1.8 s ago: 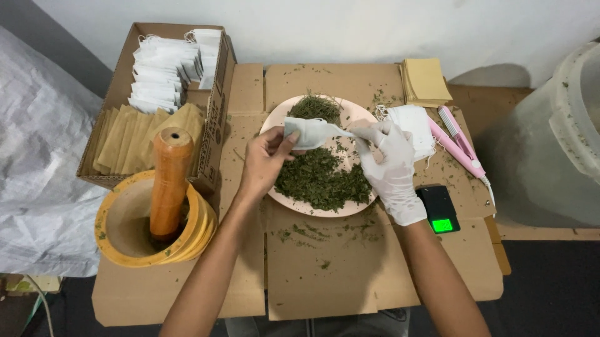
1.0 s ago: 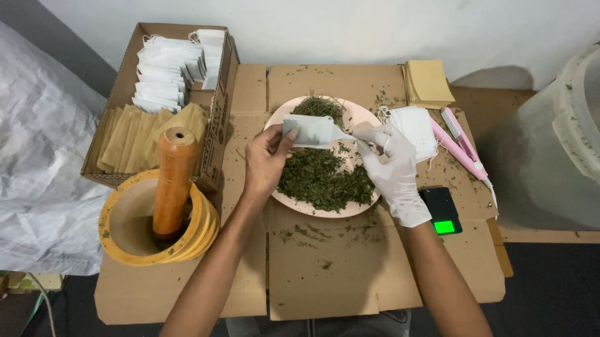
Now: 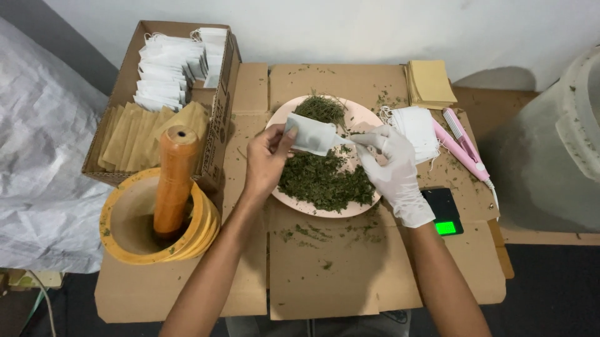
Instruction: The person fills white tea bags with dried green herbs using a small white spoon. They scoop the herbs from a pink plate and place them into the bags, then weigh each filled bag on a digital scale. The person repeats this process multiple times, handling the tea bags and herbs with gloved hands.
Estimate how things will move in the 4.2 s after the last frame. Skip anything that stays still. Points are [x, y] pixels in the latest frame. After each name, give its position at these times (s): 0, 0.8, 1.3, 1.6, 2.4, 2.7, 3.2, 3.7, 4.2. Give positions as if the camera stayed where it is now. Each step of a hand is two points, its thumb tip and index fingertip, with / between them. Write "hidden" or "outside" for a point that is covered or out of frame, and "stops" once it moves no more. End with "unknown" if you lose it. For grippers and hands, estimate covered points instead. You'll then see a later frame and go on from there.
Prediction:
white tea bag: [311, 134] [311, 127] [316, 132] [310, 129] [284, 118] [292, 113] [331, 138] [328, 153] [332, 153]
small white spoon: [345, 141] [348, 133] [348, 140] [357, 137] [342, 148] [342, 147] hidden hidden hidden
left hand: [294, 129]/[299, 128] [299, 132]/[301, 128] [304, 131]/[307, 129] [298, 128]/[301, 127] [300, 133]/[301, 116] [308, 131]/[308, 108] [338, 156]/[332, 140] [325, 148]/[322, 150] [330, 155]/[330, 154]
right hand: [357, 145]/[352, 138] [360, 140]/[355, 135] [354, 142]/[350, 136] [366, 141]/[363, 134] [357, 152]/[358, 141] [356, 143]/[357, 135] [343, 146]/[345, 139] [342, 154]/[342, 145] [351, 149]/[348, 143]

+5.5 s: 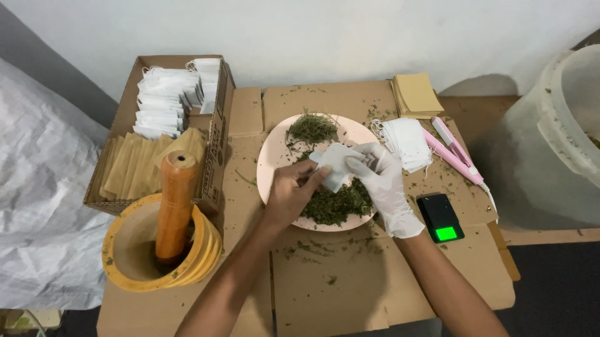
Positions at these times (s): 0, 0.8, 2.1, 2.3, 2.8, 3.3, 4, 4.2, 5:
white tea bag: [337, 166] [400, 182] [455, 206] [455, 206] [455, 206] [455, 206] [452, 207] [436, 184] [286, 160]
small white spoon: [316, 157] [316, 157] [316, 157] [316, 157] [316, 157] [316, 157] [316, 157] [316, 157] [340, 163]
left hand: [331, 169]/[330, 182] [381, 175]/[378, 183] [437, 185]/[435, 193] [436, 186]/[434, 194] [436, 186]/[435, 194] [437, 185]/[435, 192] [448, 189]/[451, 169] [438, 196]/[431, 158] [285, 148]/[281, 163]
right hand: [348, 159]/[351, 152] [422, 175]/[428, 168] [491, 208]/[489, 204] [491, 209]/[489, 205] [489, 209]/[487, 206] [480, 208]/[485, 201] [475, 205]/[490, 188] [450, 190]/[460, 164] [358, 167]/[362, 159]

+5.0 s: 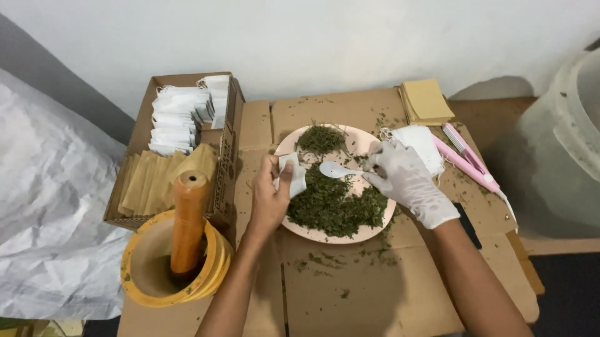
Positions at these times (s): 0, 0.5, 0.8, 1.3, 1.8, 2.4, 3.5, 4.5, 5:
white tea bag: [292, 175] [293, 176] [295, 175] [298, 177] [299, 178] [312, 186] [316, 183] [310, 179] [293, 171]
small white spoon: [349, 171] [357, 159] [360, 162] [359, 165] [364, 152] [362, 158] [357, 159] [353, 165] [368, 161]
left hand: [290, 163]/[286, 178] [304, 167]/[297, 169] [302, 174]/[297, 170] [304, 182]/[301, 177] [319, 185]/[304, 170] [325, 194]/[317, 172] [309, 183]/[314, 171] [322, 186]/[310, 158] [305, 174]/[296, 154]
right hand: [365, 177]/[369, 169] [365, 170]/[367, 160] [369, 164]/[370, 157] [371, 154]/[364, 155] [377, 148]/[369, 144] [388, 145]/[378, 145] [377, 149]/[366, 146] [365, 161]/[359, 157] [382, 147]/[375, 149]

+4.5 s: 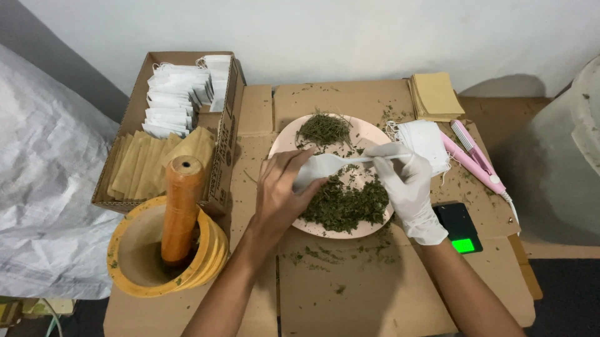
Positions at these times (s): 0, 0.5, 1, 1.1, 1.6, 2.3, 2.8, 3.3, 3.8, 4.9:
white tea bag: [312, 172] [296, 164] [298, 163] [299, 164] [303, 168] [316, 176] [314, 175] [288, 157] [297, 162] [303, 167]
small white spoon: [359, 160] [376, 157] [352, 169] [357, 163] [374, 154] [362, 165] [355, 174] [348, 171] [354, 173] [371, 155]
left hand: [325, 180]/[314, 151] [307, 167]/[299, 146] [312, 167]/[300, 147] [313, 166]/[300, 147] [324, 179]/[308, 154] [329, 187]/[325, 157] [326, 186]/[321, 156] [303, 160]/[283, 137] [317, 168]/[295, 142] [326, 177]/[302, 145]
right hand: [373, 158]/[366, 153] [392, 143]/[384, 145] [363, 155]/[356, 155] [371, 150]/[362, 148] [397, 137]/[386, 139] [377, 159]/[370, 159] [370, 183]/[360, 186] [357, 159]/[354, 158] [363, 157]/[361, 158] [394, 138]/[387, 141]

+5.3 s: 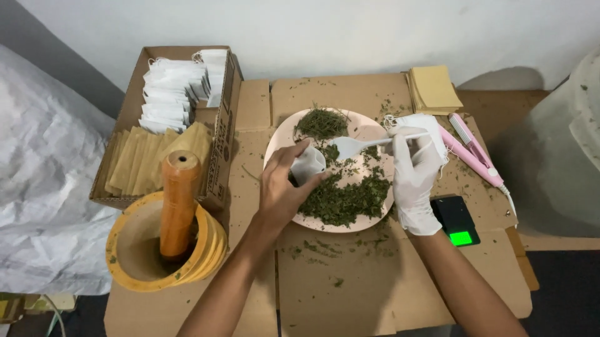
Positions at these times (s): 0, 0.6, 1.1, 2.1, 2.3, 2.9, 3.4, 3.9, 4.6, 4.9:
white tea bag: [307, 165] [308, 167] [305, 164] [396, 185] [425, 185] [506, 211] [481, 209] stops
small white spoon: [371, 143] [363, 155] [368, 146] [409, 215] stops
left hand: [330, 179]/[308, 144] [327, 179]/[310, 144] [322, 173]/[305, 144] [387, 166]/[409, 154] [421, 178]/[418, 172] [512, 221]/[490, 217] [470, 198]/[469, 203] [460, 192]/[453, 202] [468, 189]/[462, 202] [467, 190]/[463, 202]
right hand: [399, 134]/[390, 135] [375, 155]/[370, 154] [395, 141]/[386, 138] [403, 185]/[405, 177] [437, 185]/[447, 174] [525, 206]/[532, 202] [491, 216]/[504, 206] [504, 218]/[511, 209] [507, 218]/[510, 210] [509, 218]/[510, 210]

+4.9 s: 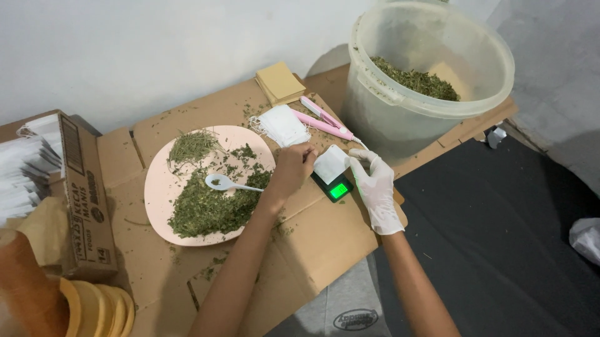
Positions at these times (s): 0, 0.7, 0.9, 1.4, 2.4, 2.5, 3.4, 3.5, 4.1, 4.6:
white tea bag: [330, 164] [320, 156] [261, 158] [160, 177] [189, 176] [190, 178] [180, 165] [182, 164] [181, 167] [181, 169]
small white spoon: [234, 185] [234, 185] [234, 185] [199, 185] [188, 162] [188, 165] [171, 156] [173, 155] [177, 161] [172, 165]
left hand: [315, 152]/[317, 162] [308, 150]/[316, 140] [252, 151]/[253, 157] [157, 170]/[157, 181] [187, 189]/[178, 173] [188, 188]/[181, 173] [163, 175]/[165, 169] [164, 175]/[165, 171] [162, 173]/[165, 170] [160, 172]/[164, 169]
right hand: [351, 160]/[350, 153] [328, 159]/[330, 136] [276, 149]/[273, 130] [222, 190]/[227, 178] [224, 168]/[222, 163] [221, 171]/[223, 164] [207, 158]/[214, 155] [214, 159]/[214, 155] [210, 164]/[210, 159] [207, 170]/[207, 164]

